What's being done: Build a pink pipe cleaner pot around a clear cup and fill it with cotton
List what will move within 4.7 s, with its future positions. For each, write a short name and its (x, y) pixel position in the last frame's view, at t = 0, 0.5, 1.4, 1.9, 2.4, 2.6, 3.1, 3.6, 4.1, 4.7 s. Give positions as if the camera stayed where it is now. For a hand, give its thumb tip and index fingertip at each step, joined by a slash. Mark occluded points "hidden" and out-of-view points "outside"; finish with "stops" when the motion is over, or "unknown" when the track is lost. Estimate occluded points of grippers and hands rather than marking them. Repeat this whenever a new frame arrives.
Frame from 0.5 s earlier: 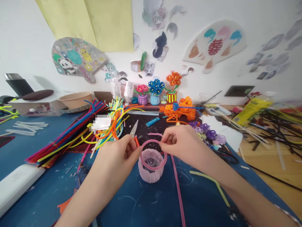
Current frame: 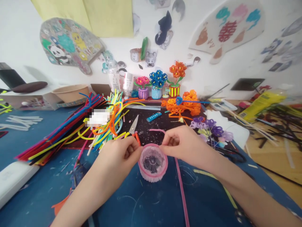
left hand: (140, 148)/(136, 158) (146, 152)/(144, 152) (158, 168)/(153, 146) (157, 166)/(153, 146) (154, 165)/(152, 147) (152, 166)/(151, 146) (142, 151)/(143, 145) (154, 175)/(143, 136) (155, 176)/(146, 138) (160, 177)/(150, 138)
right hand: (162, 150)/(163, 153) (166, 159)/(163, 145) (160, 171)/(152, 145) (160, 172)/(152, 147) (160, 172)/(152, 150) (160, 171)/(152, 150) (171, 143)/(169, 146) (162, 174)/(163, 142) (162, 174)/(162, 140) (159, 172)/(159, 142)

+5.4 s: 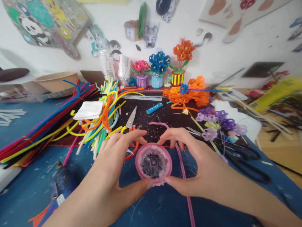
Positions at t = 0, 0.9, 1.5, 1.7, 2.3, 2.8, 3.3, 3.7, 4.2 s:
left hand: (148, 172)/(146, 136) (149, 172)/(149, 136) (137, 164)/(139, 152) (138, 163)/(139, 151) (140, 165)/(138, 151) (139, 161)/(137, 144) (139, 162)/(138, 146) (138, 162)/(138, 144) (144, 173)/(140, 143)
right hand: (170, 175)/(160, 143) (168, 176)/(159, 143) (179, 160)/(171, 152) (177, 161)/(169, 154) (173, 169)/(166, 144) (166, 180)/(159, 133) (164, 180)/(157, 135) (163, 185)/(159, 132) (159, 189)/(157, 132)

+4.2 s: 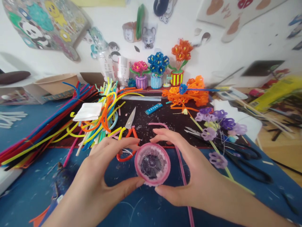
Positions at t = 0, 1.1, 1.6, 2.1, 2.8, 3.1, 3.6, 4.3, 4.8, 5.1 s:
left hand: (143, 173)/(139, 144) (145, 171)/(148, 145) (144, 170)/(151, 146) (143, 170)/(152, 146) (144, 169)/(152, 146) (144, 170)/(151, 147) (138, 165)/(138, 142) (137, 164)/(137, 141) (148, 176)/(144, 139) (147, 173)/(146, 140)
right hand: (158, 190)/(156, 133) (165, 181)/(155, 133) (165, 180)/(157, 134) (166, 178)/(157, 132) (175, 162)/(167, 130) (175, 163)/(167, 131) (176, 165)/(167, 131) (171, 168)/(165, 131) (160, 190)/(155, 135) (158, 189)/(156, 132)

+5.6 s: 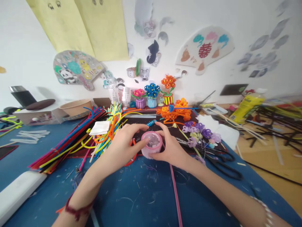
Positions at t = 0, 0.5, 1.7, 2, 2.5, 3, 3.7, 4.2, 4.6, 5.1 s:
left hand: (150, 139)/(149, 130) (152, 147)/(150, 127) unknown
right hand: (150, 158)/(154, 123) (154, 151)/(153, 119) (151, 149)/(152, 125) (151, 151)/(152, 125) (153, 150)/(154, 124) (153, 147)/(156, 123) (154, 144)/(157, 123) (154, 143)/(156, 123) (154, 144)/(153, 130) (154, 147)/(153, 129)

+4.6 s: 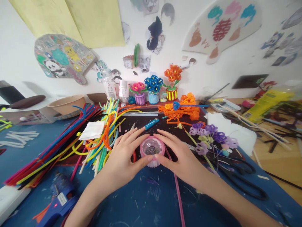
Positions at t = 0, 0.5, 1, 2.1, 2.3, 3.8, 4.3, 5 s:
left hand: (152, 156)/(150, 136) (153, 157)/(151, 135) (153, 157)/(151, 138) (159, 160)/(159, 143) (163, 157)/(164, 151) (152, 159)/(149, 131) (153, 159)/(150, 131) (133, 137)/(134, 135)
right hand: (155, 155)/(154, 135) (156, 160)/(155, 134) (167, 143)/(169, 150) (170, 145)/(174, 152) (175, 142)/(180, 155) (159, 162)/(156, 141) (157, 161)/(155, 142) (158, 167)/(155, 142)

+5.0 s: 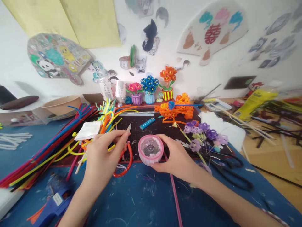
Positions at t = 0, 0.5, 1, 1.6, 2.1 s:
pink pipe cleaner pot: (151, 151) (159, 148) (160, 149) (170, 150) (169, 151)
pink pipe cleaner ring: (151, 147) (147, 148) (147, 149) (155, 154) (155, 156)
left hand: (129, 136)/(130, 134) (152, 158)/(146, 133) (152, 157)/(148, 135) (158, 169)/(150, 135) (159, 162)/(151, 142)
right hand: (153, 164)/(151, 141) (163, 157)/(156, 133) (164, 157)/(154, 134) (172, 165)/(164, 133) (171, 165)/(163, 134)

